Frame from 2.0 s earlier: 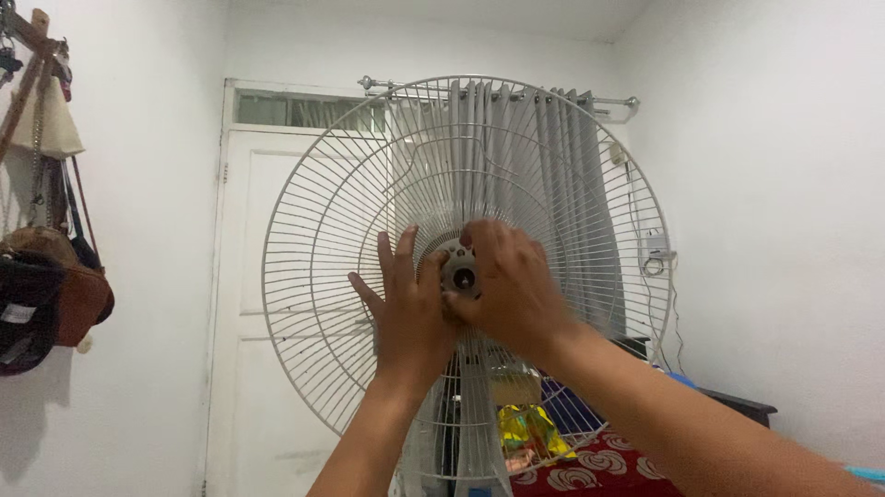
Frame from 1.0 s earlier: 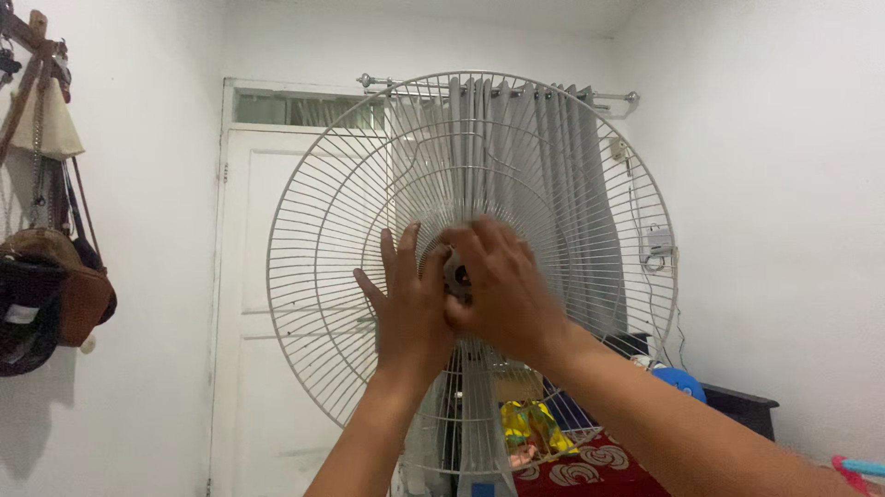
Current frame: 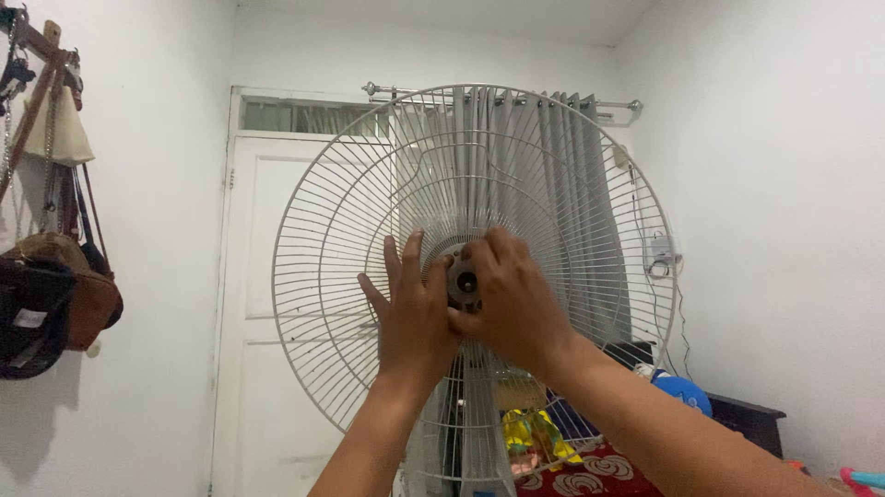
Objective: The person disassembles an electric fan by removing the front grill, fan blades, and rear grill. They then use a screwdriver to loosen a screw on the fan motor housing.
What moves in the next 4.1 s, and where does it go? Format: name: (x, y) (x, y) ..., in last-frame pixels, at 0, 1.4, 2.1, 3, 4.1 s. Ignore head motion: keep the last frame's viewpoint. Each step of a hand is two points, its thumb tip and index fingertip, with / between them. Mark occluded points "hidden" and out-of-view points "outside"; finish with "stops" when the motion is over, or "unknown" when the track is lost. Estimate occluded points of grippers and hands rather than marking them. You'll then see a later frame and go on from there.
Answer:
right hand: (454, 310)/(470, 257) (456, 302)/(474, 262) (461, 304)/(457, 260) (458, 304)/(463, 246) (464, 297)/(450, 254)

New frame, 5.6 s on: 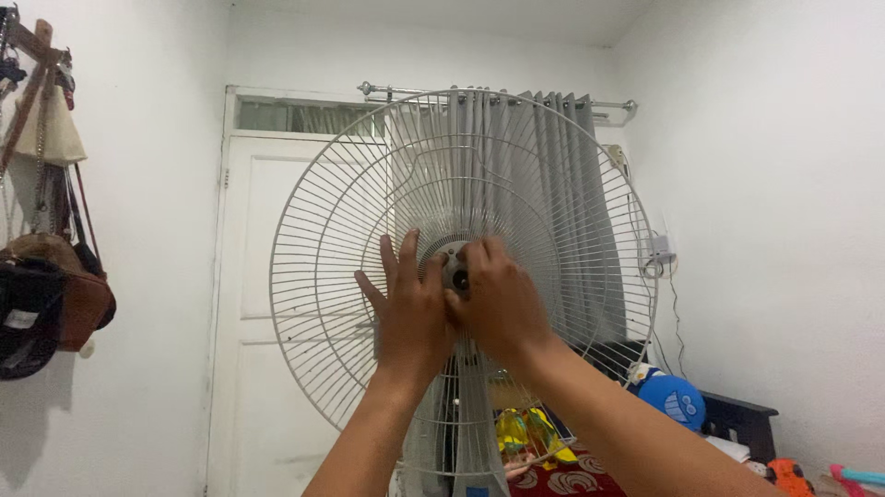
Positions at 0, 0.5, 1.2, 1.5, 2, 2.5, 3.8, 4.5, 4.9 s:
right hand: (451, 295)/(466, 261) (451, 295)/(474, 263) (449, 289)/(462, 260) (456, 297)/(448, 254) (447, 297)/(446, 252) (458, 297)/(450, 252) (441, 292)/(456, 243) (450, 281)/(450, 254) (455, 293)/(449, 256)

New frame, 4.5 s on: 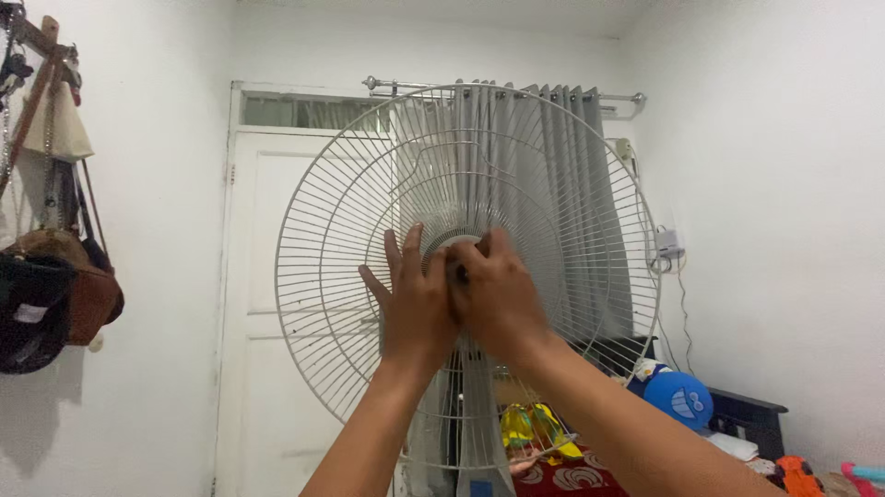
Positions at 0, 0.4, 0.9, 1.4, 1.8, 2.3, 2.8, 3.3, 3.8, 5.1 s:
white wire rear fan grill: (466, 275) (468, 273) (468, 272) (471, 273) (468, 273) (467, 274) (466, 272) (465, 268) (460, 272) outside
left hand: (448, 295)/(439, 246) (448, 297)/(439, 245) (455, 297)/(439, 242) (454, 289)/(443, 247) (457, 297)/(440, 245) (456, 296)/(444, 245) (488, 308)/(439, 250) (488, 304)/(441, 245) (487, 311)/(442, 246) outside
right hand: (454, 274)/(454, 246) (459, 286)/(454, 248) (456, 281)/(452, 238) (458, 288)/(468, 256) (469, 290)/(458, 245) (453, 290)/(460, 260) (606, 233)/(658, 238) (630, 232)/(626, 259) (642, 234)/(635, 254) outside

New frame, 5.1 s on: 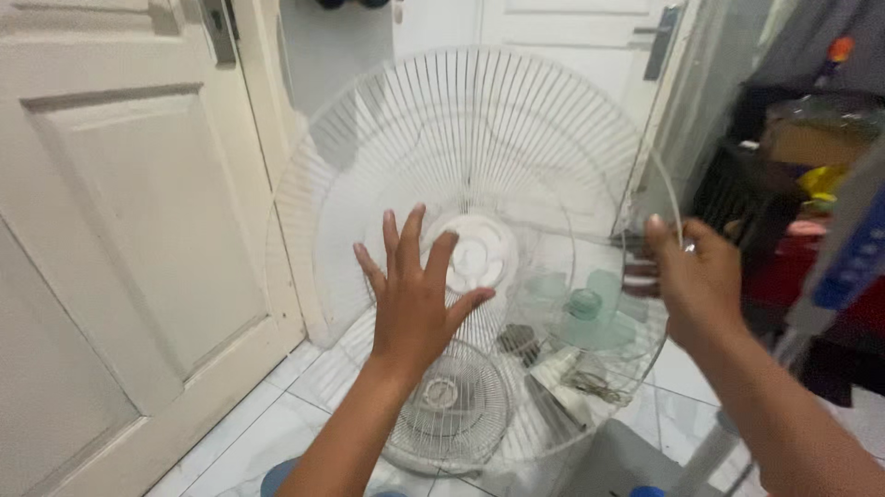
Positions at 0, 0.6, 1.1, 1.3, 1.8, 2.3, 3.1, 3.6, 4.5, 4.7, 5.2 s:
white wire rear fan grill: (473, 258) (433, 354) (432, 377) (431, 388) (432, 386) (421, 395) stops
left hand: (494, 294)/(452, 238) (438, 375)/(422, 344) (435, 400)/(422, 372) (438, 415)/(425, 388) (436, 427)/(424, 401) (441, 425)/(426, 394) (462, 404)/(448, 366) (526, 357)/(506, 320) (881, 225)/(845, 148) outside outside
right hand: (651, 220)/(644, 236) (531, 353)/(530, 365) (511, 380)/(511, 391) (506, 387)/(509, 400) (505, 399)/(522, 395) (453, 420)/(454, 398) (471, 388)/(483, 371) (543, 343)/(559, 330) outside outside outside

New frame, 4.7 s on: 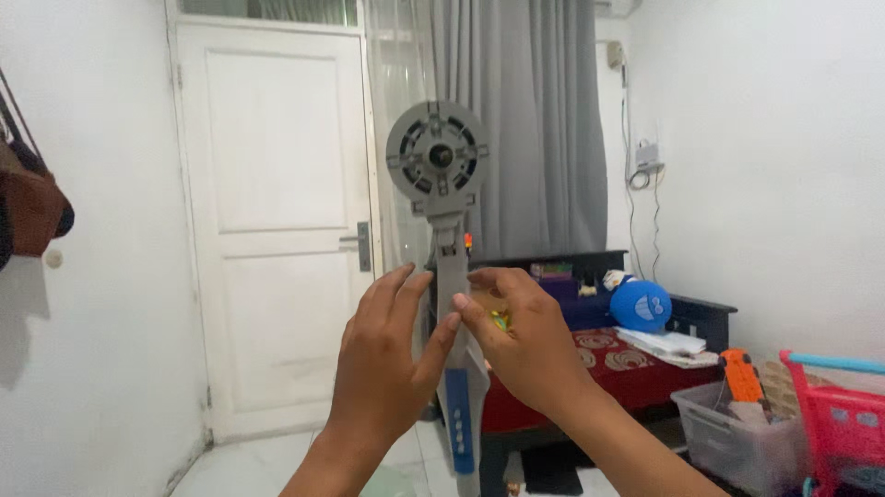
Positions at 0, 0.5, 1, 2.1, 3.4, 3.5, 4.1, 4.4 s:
left hand: (454, 316)/(423, 276) (478, 256)/(445, 221) (482, 211)/(451, 168) (458, 195)/(440, 161) (459, 306)/(448, 270) (458, 335)/(448, 298) outside outside
right hand: (459, 300)/(476, 280) (485, 240)/(498, 228) (492, 193)/(506, 176) (462, 184)/(454, 163) (468, 298)/(453, 272) (467, 327)/(456, 298) outside outside

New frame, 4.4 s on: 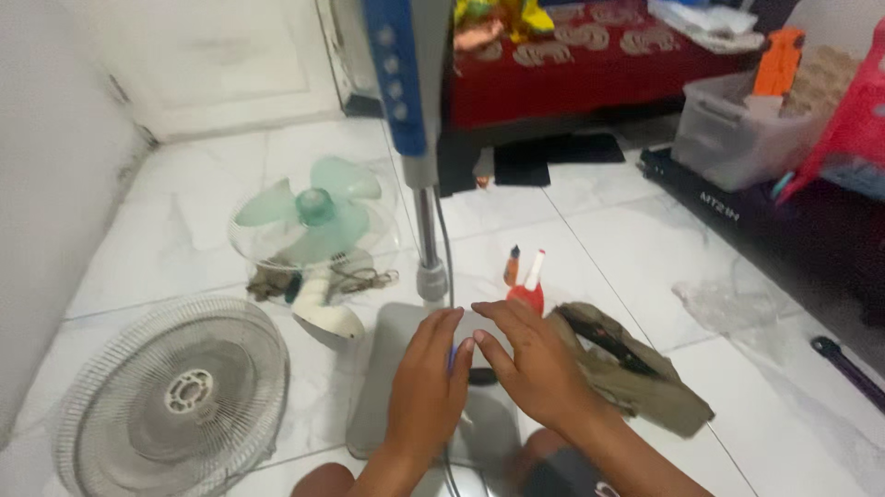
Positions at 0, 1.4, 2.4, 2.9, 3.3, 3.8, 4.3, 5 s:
green and black handled screwdriver: (478, 376) (438, 382) (563, 340) hidden hidden outside hidden hidden
left hand: (467, 344)/(460, 312) (451, 387)/(447, 374) (549, 348)/(537, 300) (877, 156)/(716, 33) unknown
right hand: (482, 338)/(479, 312) (456, 393)/(455, 383) (585, 359)/(593, 325) (853, 344)/(843, 199) outside (749, 69)/(722, 42) unknown

